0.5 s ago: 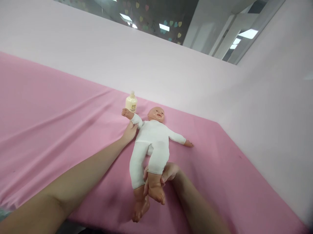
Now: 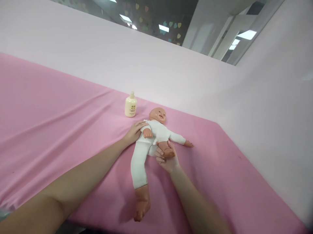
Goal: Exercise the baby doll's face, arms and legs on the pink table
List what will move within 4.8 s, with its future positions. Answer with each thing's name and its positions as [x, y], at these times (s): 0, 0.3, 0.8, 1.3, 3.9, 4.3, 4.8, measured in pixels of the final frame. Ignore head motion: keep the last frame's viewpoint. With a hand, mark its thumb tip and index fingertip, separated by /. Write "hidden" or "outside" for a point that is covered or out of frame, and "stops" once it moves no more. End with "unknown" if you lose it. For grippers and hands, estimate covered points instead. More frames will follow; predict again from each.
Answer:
left hand: [142, 128]/[148, 125] [140, 125]/[141, 120] [135, 121]/[134, 117] [134, 126]/[135, 125] [117, 179]/[123, 176] [146, 135]/[147, 144] [140, 157]/[147, 158]
right hand: [166, 140]/[158, 144] [166, 146]/[154, 150] [169, 185]/[161, 176] [183, 154]/[183, 146] [181, 134]/[178, 133] [168, 138]/[168, 131] [170, 133]/[170, 128]

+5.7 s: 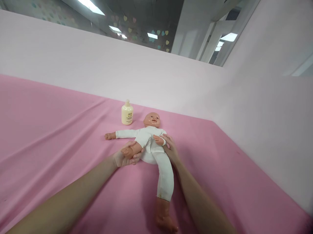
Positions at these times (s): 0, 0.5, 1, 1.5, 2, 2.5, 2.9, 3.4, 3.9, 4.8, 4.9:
right hand: [161, 142]/[160, 136] [169, 138]/[169, 133] [170, 137]/[169, 133] [162, 144]/[158, 136] stops

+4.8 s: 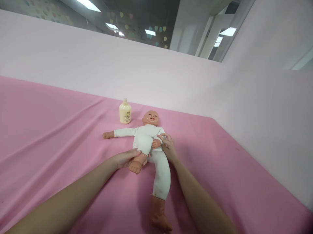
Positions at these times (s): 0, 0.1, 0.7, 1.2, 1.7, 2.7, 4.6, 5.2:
left hand: [141, 151]/[148, 158] [141, 151]/[147, 159] [141, 163]/[149, 166] [132, 178]/[147, 175] [133, 177]/[146, 175] [139, 144]/[145, 164] unknown
right hand: [163, 142]/[156, 135] [163, 142]/[156, 135] [162, 140]/[159, 133] [169, 134]/[168, 133] [172, 134]/[171, 133] [169, 135]/[169, 132] [162, 141]/[157, 135] [171, 135]/[170, 133]

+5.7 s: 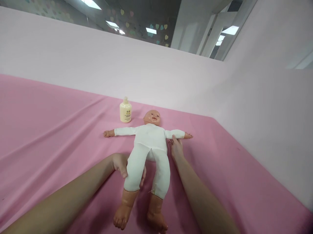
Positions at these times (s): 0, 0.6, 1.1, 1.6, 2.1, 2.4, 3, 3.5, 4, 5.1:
left hand: [123, 178]/[144, 181] [124, 166]/[127, 181] [131, 152]/[134, 169] [137, 138]/[139, 155] [139, 135]/[143, 153] [138, 136]/[143, 153] [119, 168]/[138, 172] [122, 172]/[135, 175] [109, 180]/[141, 173] [132, 143]/[143, 150]
right hand: [172, 134]/[173, 132] [170, 134]/[171, 130] [166, 136]/[165, 134] [163, 137]/[162, 130] [164, 139]/[159, 133] [163, 139]/[158, 133] [170, 134]/[170, 131] [174, 133]/[173, 132] [172, 133]/[173, 132] [164, 136]/[164, 132]

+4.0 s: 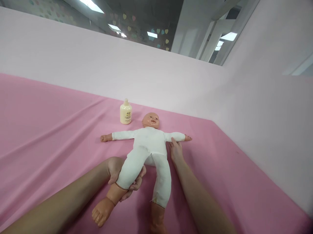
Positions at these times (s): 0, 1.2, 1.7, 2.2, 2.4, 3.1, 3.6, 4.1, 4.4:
left hand: [107, 185]/[140, 177] [131, 146]/[142, 153] [138, 141]/[144, 148] [139, 142]/[146, 150] [139, 142]/[146, 150] [136, 142]/[147, 153] [139, 142]/[146, 153] [140, 143]/[148, 155] [141, 145]/[148, 156]
right hand: [171, 136]/[172, 135] [164, 139]/[163, 135] [163, 144]/[158, 137] stops

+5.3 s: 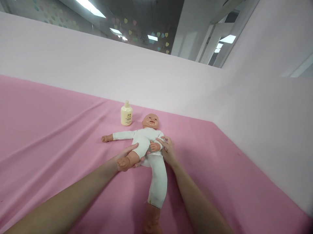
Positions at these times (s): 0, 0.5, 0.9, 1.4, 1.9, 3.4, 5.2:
left hand: [138, 142]/[148, 154] [137, 141]/[148, 152] [138, 140]/[147, 150] [139, 142]/[150, 153] [140, 144]/[151, 155] [141, 141]/[149, 152] [132, 182]/[152, 182]
right hand: [163, 146]/[155, 139] [163, 146]/[155, 139] [164, 147]/[155, 140] [164, 147]/[155, 139] [163, 146]/[156, 138] [163, 146]/[155, 139] [170, 139]/[170, 136]

